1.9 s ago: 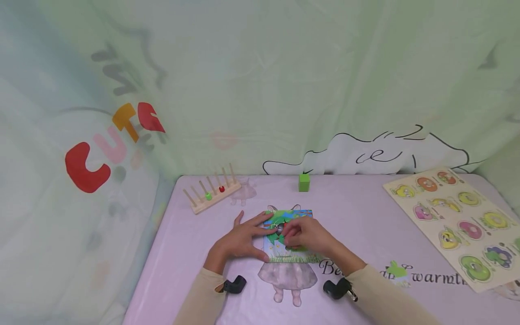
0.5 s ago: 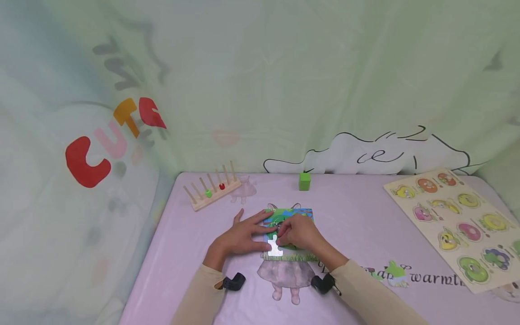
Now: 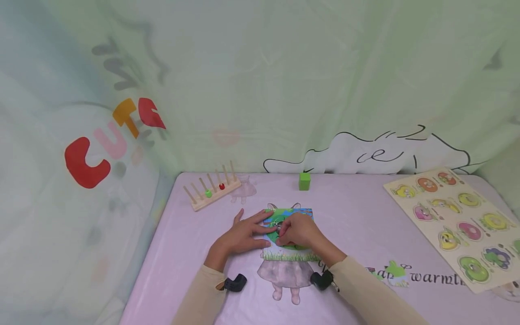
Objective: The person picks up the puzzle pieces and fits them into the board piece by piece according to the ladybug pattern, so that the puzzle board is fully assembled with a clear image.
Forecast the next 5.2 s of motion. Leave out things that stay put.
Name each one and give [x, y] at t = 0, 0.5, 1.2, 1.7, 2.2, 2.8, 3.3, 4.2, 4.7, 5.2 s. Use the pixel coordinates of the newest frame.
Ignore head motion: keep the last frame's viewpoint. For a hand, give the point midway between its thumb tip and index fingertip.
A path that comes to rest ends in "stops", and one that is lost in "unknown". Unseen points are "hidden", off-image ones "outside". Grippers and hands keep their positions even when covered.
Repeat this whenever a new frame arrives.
left hand: [286, 235] [287, 237] [287, 237] [287, 236] [285, 240] [285, 246] stops
right hand: [292, 240] [294, 241] [296, 240] [293, 233] [292, 234] [294, 235] [317, 236] [367, 261] [374, 274] [374, 273]

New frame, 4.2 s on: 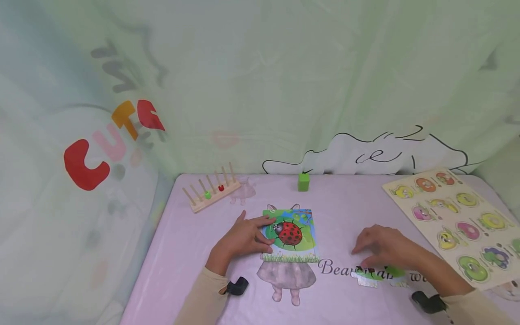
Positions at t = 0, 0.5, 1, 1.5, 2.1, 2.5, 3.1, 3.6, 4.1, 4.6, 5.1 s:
green edge puzzle piece with black marks: [366, 276] [366, 277] [366, 276] [364, 266] [332, 248] [315, 245] [300, 246] [295, 247] [292, 248] stops
right hand: [366, 261] [373, 274] [373, 273] [369, 261] [342, 242] [327, 240] [317, 239] [314, 243] [312, 244] stops

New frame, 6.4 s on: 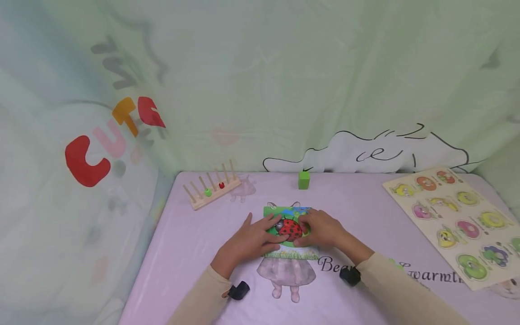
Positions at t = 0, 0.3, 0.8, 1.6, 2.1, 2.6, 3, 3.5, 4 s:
right hand: [312, 238] [313, 238] [313, 238] [313, 237] [313, 237] [314, 237] [331, 239] [372, 250] [394, 265]

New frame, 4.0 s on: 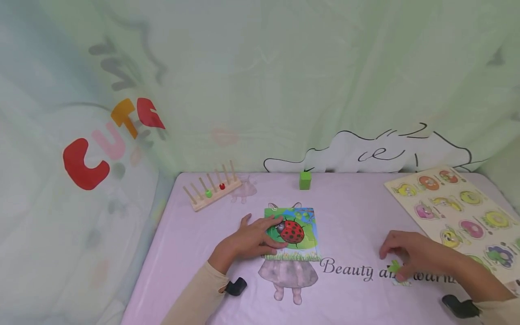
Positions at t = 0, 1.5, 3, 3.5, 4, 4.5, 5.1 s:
light green corner puzzle piece: [398, 272] [388, 250] [321, 238] [312, 246] [308, 247] stops
right hand: [397, 266] [393, 248] [335, 235] [326, 241] stops

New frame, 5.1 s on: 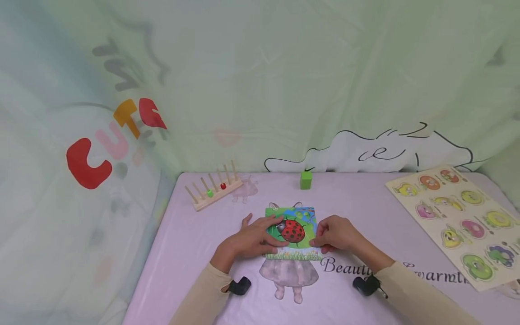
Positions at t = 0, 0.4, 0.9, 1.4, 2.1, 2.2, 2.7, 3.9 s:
right hand: [327, 243] [325, 237] [322, 235] [318, 238] [318, 238] [318, 238] [316, 242] unknown

